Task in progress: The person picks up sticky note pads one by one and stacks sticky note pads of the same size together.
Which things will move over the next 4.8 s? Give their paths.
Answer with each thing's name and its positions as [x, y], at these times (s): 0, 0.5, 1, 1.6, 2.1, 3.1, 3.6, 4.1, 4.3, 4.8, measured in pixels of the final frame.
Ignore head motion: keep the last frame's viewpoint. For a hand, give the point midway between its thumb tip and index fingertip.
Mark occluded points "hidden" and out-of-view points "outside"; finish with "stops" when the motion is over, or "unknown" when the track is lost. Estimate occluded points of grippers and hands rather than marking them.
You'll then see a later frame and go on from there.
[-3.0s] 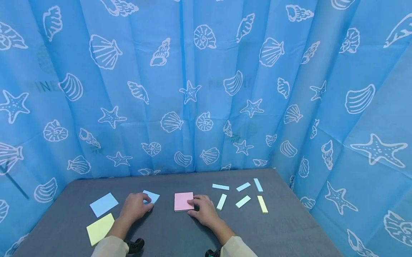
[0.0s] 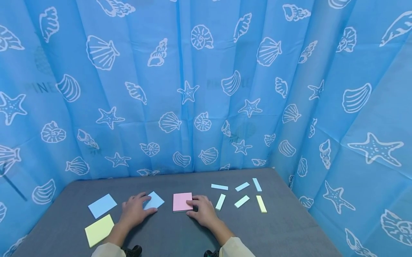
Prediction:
light blue square sticky note pad: [153, 201] [152, 201] [155, 198] [160, 197] [170, 203] [183, 201] stops
left hand: [158, 204] [153, 202] [155, 195] [153, 192] [167, 198] [182, 207] [181, 208] [181, 209] [178, 210] [163, 211]

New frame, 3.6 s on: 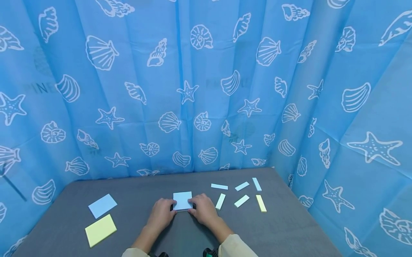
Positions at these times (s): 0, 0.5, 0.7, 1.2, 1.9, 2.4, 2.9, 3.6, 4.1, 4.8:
yellow square sticky note pad: [101, 230] [101, 230] [101, 230] [101, 230] [101, 230] [101, 230] [104, 229] [118, 224] [132, 213] [135, 208]
left hand: [181, 208] [181, 209] [178, 210] [163, 211] [140, 219] [125, 224] [119, 229] [132, 222] [145, 212] [143, 212]

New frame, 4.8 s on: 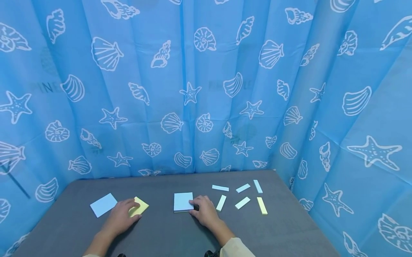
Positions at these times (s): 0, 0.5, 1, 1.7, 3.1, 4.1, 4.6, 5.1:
yellow square sticky note pad: [136, 208] [138, 208] [137, 209] [137, 208] [136, 207] [154, 204] [168, 204] [178, 203]
left hand: [144, 212] [144, 212] [142, 209] [143, 209] [134, 208] [146, 200] [161, 197] [179, 203]

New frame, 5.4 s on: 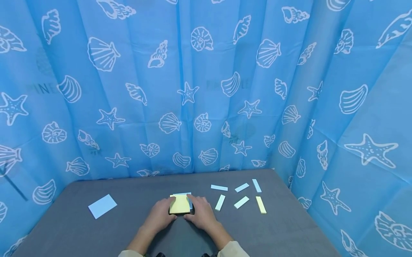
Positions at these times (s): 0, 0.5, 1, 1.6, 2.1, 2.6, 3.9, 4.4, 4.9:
light blue square sticky note pad: [102, 206] [102, 206] [102, 206] [102, 206] [102, 206] [102, 206] [112, 207] [124, 209] [130, 209]
left hand: [181, 208] [182, 208] [180, 208] [179, 211] [161, 211] [135, 207] [135, 211] [147, 213] [141, 213]

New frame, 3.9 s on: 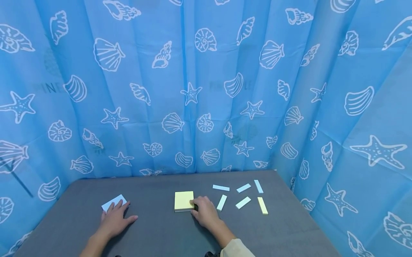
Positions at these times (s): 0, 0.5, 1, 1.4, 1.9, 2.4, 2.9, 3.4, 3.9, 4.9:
light blue square sticky note pad: [115, 205] [126, 207] [133, 207] [134, 207] [135, 207] [133, 209] [133, 208] [132, 209] [131, 209] [137, 205]
left hand: [138, 209] [149, 212] [144, 212] [140, 212] [140, 211] [137, 205] [138, 206] [134, 209] [130, 210] [133, 200]

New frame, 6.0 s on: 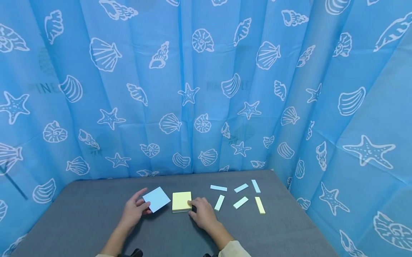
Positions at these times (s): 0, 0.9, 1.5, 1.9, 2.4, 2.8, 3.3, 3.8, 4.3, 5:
light blue square sticky note pad: [156, 199] [177, 201] [180, 201] [182, 200] [182, 200] [182, 200] [182, 200] [182, 200] [182, 197] [182, 187]
pink square sticky note pad: hidden hidden hidden hidden hidden hidden hidden hidden [182, 207] [182, 197]
left hand: [151, 195] [177, 202] [181, 206] [181, 205] [181, 207] [182, 207] [181, 207] [180, 206] [180, 204] [181, 195]
right hand: [192, 208] [192, 207] [190, 205] [190, 205] [191, 205] [190, 205] [190, 205] [191, 205] [191, 201] [191, 192]

